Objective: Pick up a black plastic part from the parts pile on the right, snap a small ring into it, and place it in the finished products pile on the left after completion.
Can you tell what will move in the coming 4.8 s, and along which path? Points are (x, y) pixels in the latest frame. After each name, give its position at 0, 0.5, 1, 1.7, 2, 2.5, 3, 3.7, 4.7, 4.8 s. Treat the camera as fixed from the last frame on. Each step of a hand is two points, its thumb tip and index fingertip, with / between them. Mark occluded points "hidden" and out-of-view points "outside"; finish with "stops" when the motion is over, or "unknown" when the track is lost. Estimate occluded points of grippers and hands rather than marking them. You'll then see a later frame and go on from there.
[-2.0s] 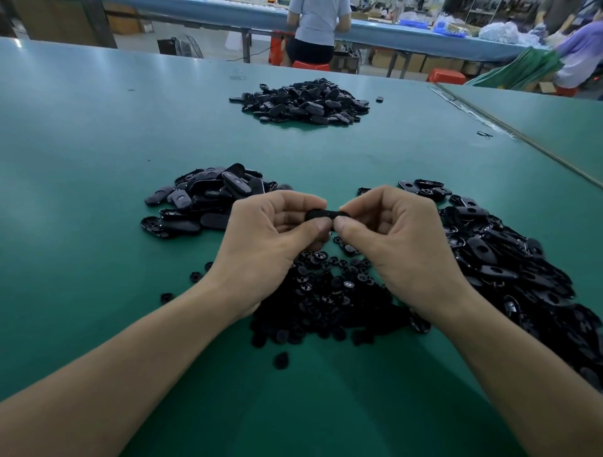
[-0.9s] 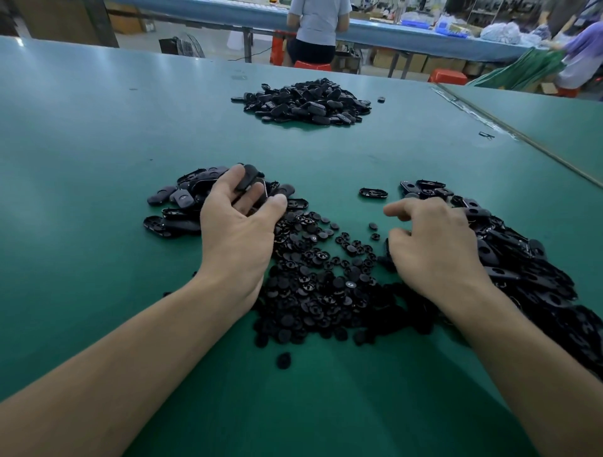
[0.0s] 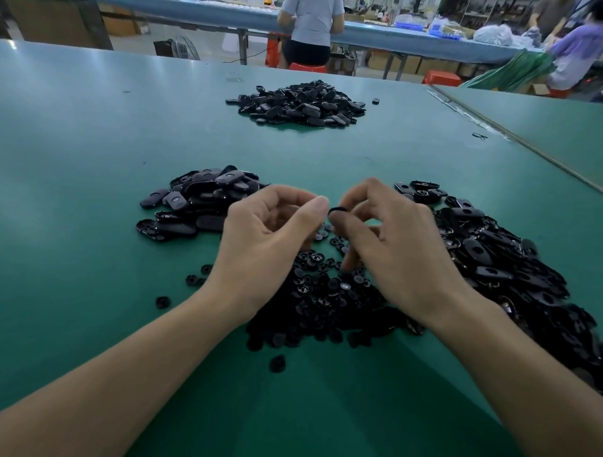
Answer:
black oval plastic part: (337, 211) (322, 214) (310, 205) (313, 208) (315, 212) stops
left hand: (326, 201)/(321, 205) (309, 206)/(312, 197) (296, 201)/(299, 192) (304, 210)/(303, 203) (310, 215)/(308, 206) (318, 222)/(316, 207) (325, 228)/(323, 210) (322, 229)/(323, 212) (324, 224)/(323, 204) (324, 224)/(324, 203)
right hand: (331, 212)/(339, 218) (322, 218)/(325, 206) (316, 246)/(322, 239) (325, 222)/(325, 226) (327, 218)/(322, 208) (330, 214)/(324, 196) (330, 217)/(338, 211) (327, 221)/(342, 224) (328, 218)/(326, 206) (329, 218)/(323, 209)

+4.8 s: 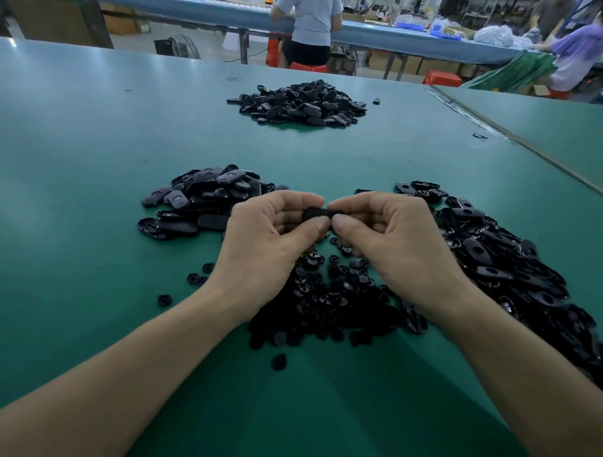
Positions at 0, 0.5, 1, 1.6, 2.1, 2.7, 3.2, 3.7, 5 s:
black oval plastic part: (323, 215) (324, 222) (321, 220) (264, 182) (246, 185) (225, 189) stops
black oval plastic part: (366, 192) (366, 192) (366, 192) (366, 192) (366, 192) (366, 192) (366, 192) hidden (314, 208)
left hand: (328, 224)/(327, 203) (329, 231)/(328, 210) (322, 226)/(322, 211) (268, 191)/(264, 168) (274, 200)/(228, 164) (313, 215)/(323, 213) (312, 220)/(322, 216) (312, 218)/(324, 217) (306, 200)/(308, 195)
right hand: (332, 219)/(326, 209) (333, 226)/(332, 224) (331, 220)/(326, 218) (353, 209)/(347, 215) (371, 207)/(361, 211) (375, 239)/(373, 217) (384, 239)/(375, 226) (369, 206)/(352, 195) (319, 242)/(329, 247)

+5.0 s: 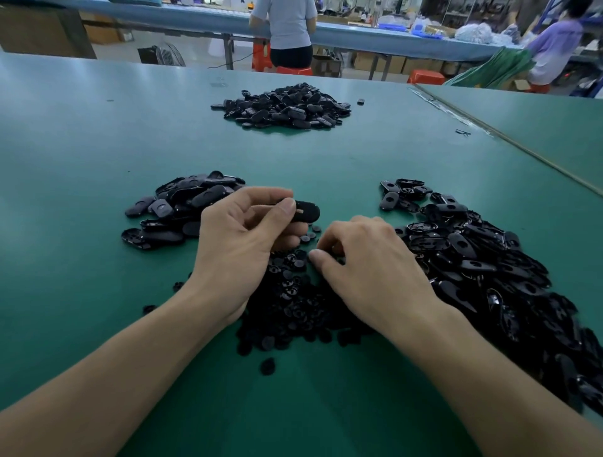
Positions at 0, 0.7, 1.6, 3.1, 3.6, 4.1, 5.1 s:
left hand: (291, 203)/(293, 198) (280, 200)/(289, 191) (284, 208)/(290, 198) (289, 212)/(292, 203) (304, 223)/(305, 211) stops
right hand: (307, 245)/(317, 249) (311, 244)/(316, 248) (301, 249)/(301, 238) (318, 215)/(313, 210) (311, 219)/(306, 212) (313, 221)/(308, 217) (310, 225)/(295, 214)

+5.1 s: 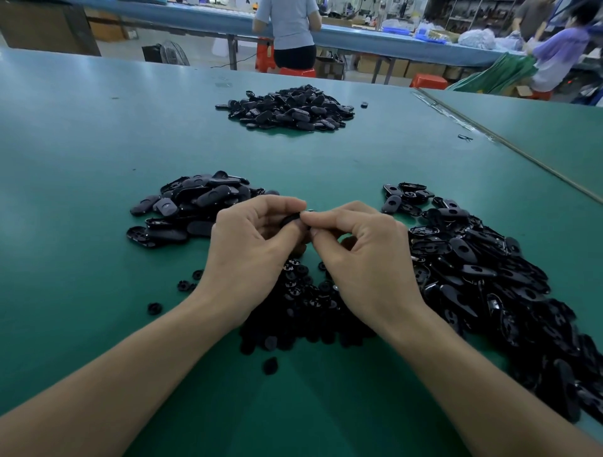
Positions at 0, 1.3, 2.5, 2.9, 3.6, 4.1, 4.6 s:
black oval plastic part: (295, 219) (309, 219) (237, 195) (228, 192) (207, 186) (207, 186) hidden
left hand: (303, 223)/(307, 210) (309, 225)/(294, 200) (270, 206)/(227, 170) (280, 210)/(207, 165) (283, 198)/(269, 179) (307, 221)/(308, 220) (270, 217)/(276, 222)
right hand: (313, 227)/(299, 216) (315, 223)/(319, 220) (316, 233)/(313, 247) (315, 235)/(311, 248) (312, 237)/(310, 245) (311, 236)/(306, 242) (258, 173)/(228, 173)

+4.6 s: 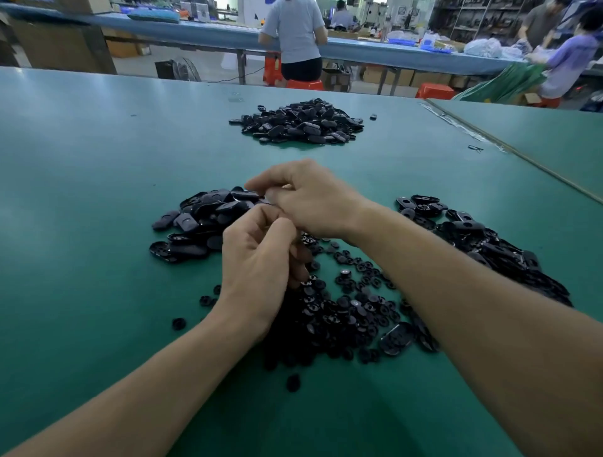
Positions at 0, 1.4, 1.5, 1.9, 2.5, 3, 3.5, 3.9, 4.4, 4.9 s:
black oval plastic part: hidden (359, 256) (355, 252) (331, 228) (320, 222) (330, 227) (326, 242) (331, 242) (333, 233) (334, 240)
small black ring: hidden hidden hidden hidden hidden (343, 235) (355, 228) (348, 234) (338, 242) hidden
left hand: (288, 233)/(294, 238) (337, 226)/(339, 225) (344, 232)/(344, 228) (318, 222)/(321, 226) (304, 219)/(304, 211) (346, 234)/(328, 234) (326, 226)/(325, 223) (330, 230)/(324, 223) (332, 241)/(326, 230) (340, 247)/(338, 232)
right hand: (274, 188)/(245, 188) (357, 243)/(356, 259) (347, 234)/(338, 239) (337, 292)/(350, 289) (344, 258)/(347, 253) (340, 239)/(344, 237) (358, 227)/(357, 228) (346, 233)/(337, 227) (338, 246)/(338, 242) (345, 243)/(338, 242)

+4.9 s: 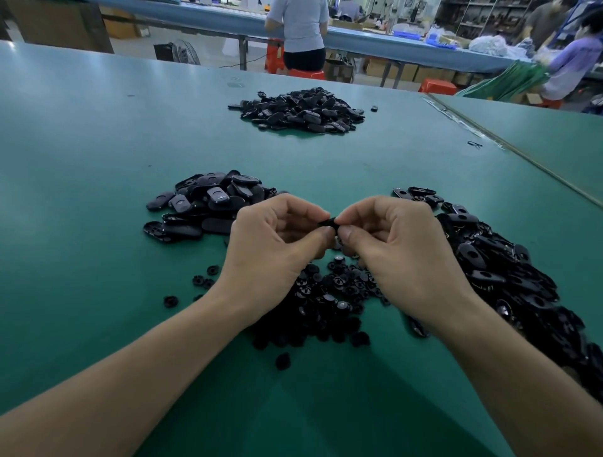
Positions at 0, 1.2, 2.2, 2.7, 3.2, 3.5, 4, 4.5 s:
left hand: (336, 232)/(335, 216) (331, 228)/(323, 217) (331, 234)/(328, 224) (334, 242)/(331, 224) (338, 235)/(328, 220) (329, 232)/(324, 216) (333, 233)/(330, 221) (337, 240)/(338, 226)
right hand: (341, 228)/(334, 227) (335, 229)/(324, 225) (339, 228)/(343, 225) (340, 230)/(361, 231) (342, 233)/(343, 240) (335, 229)/(339, 224) (340, 228)/(337, 213) (341, 234)/(345, 233)

